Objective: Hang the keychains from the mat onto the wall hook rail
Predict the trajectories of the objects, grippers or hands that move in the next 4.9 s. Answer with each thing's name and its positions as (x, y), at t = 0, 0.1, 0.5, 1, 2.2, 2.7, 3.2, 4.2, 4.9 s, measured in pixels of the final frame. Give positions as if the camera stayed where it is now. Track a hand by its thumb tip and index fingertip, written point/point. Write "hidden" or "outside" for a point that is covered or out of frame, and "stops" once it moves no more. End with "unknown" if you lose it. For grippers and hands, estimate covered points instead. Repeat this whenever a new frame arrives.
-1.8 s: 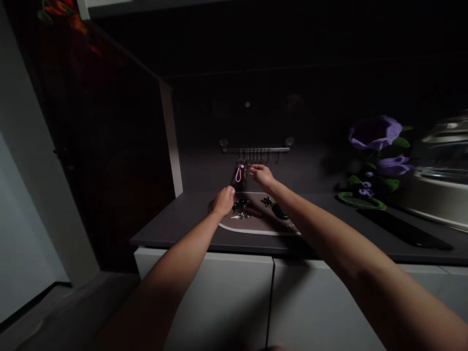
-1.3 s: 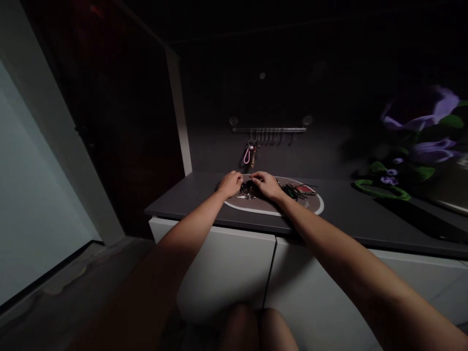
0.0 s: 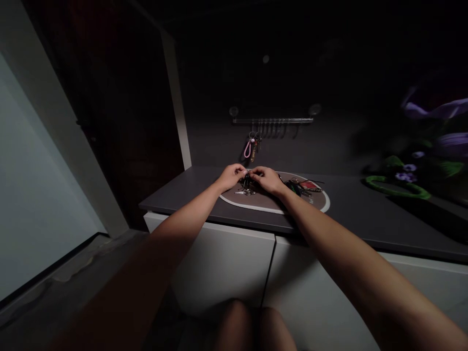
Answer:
small bunch of dark keys: (247, 181) (247, 180) (248, 177) (249, 175) (264, 148) (262, 137) (261, 139) stops
right hand: (251, 175)/(249, 175) (250, 175)/(249, 174) (251, 171)/(248, 171) (251, 169)/(249, 170) (265, 142)/(266, 146) (266, 130)/(264, 134) (265, 132)/(263, 135) unknown

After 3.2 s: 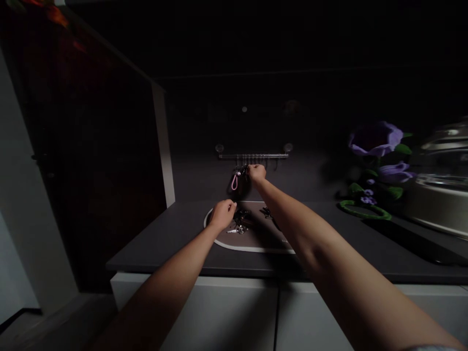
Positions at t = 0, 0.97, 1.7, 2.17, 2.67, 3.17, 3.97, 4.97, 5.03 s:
left hand: (235, 204)/(235, 210) (231, 203)/(234, 207) (234, 211)/(237, 211) (236, 214)/(239, 213) (235, 212)/(236, 214) (232, 202)/(233, 204) (237, 203)/(235, 205) stops

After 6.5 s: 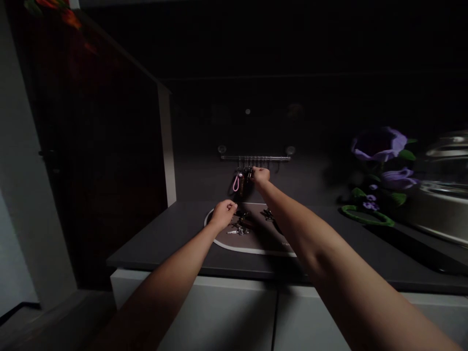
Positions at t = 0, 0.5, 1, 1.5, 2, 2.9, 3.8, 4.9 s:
bunch of silver keys: (238, 230) (238, 230) (238, 230) (238, 230) (238, 230) (241, 226) (240, 218) (246, 221)
left hand: (236, 205)/(236, 209) (236, 205)/(235, 209) (234, 205)/(234, 206) (234, 200)/(236, 198) (239, 218)/(238, 217) (235, 218)/(236, 220) (237, 207)/(237, 209) (243, 212)/(242, 209)
right hand: (252, 166)/(251, 169) (253, 170)/(252, 171) (252, 176)/(252, 177) (252, 191)/(251, 191) (248, 214)/(247, 212) (248, 215)/(246, 215) (241, 218)/(245, 216) (248, 208)/(245, 209)

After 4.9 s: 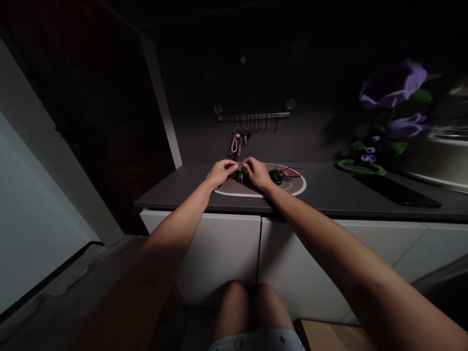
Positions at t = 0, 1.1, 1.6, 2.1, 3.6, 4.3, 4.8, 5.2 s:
bunch of silver keys: (241, 174) (244, 168) (255, 140) hidden (252, 137) stops
right hand: (243, 164)/(241, 165) (246, 159)/(247, 161) (257, 131)/(259, 133) unknown

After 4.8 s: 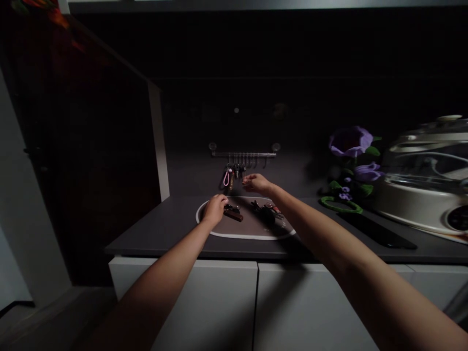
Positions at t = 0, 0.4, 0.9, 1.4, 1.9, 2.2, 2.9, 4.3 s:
key ring with metal clasp: (256, 206) (254, 206) (252, 206) (249, 205) (247, 197) (246, 195) (244, 195) (237, 191)
left hand: (226, 200)/(228, 203) (226, 200)/(229, 202) (226, 200)/(229, 202) (232, 196)/(234, 197) (236, 190)/(238, 190) (240, 193)/(242, 191) (242, 192)/(242, 189) (237, 184)/(237, 185)
right hand: (242, 182)/(244, 180) (249, 197)/(249, 197) (254, 204)/(253, 203) (251, 202)/(249, 202) (247, 194)/(247, 196) (247, 192)/(247, 193) (245, 190)/(246, 188) (243, 191)/(243, 188)

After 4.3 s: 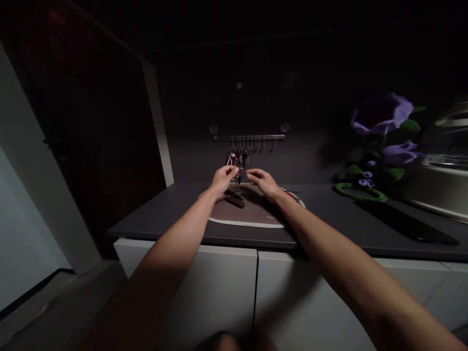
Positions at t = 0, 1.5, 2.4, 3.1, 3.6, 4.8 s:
key ring with metal clasp: (239, 176) (254, 153) (251, 156) stops
left hand: (239, 169)/(239, 170) (237, 174)/(238, 177) (234, 174)/(236, 177) (231, 175)/(233, 176) (237, 184)/(237, 184) (234, 188)/(231, 191)
right hand: (246, 177)/(245, 173) (257, 146)/(257, 147) (255, 149)/(253, 149) (254, 155)/(253, 154) (252, 162)/(252, 159) (244, 190)/(241, 188)

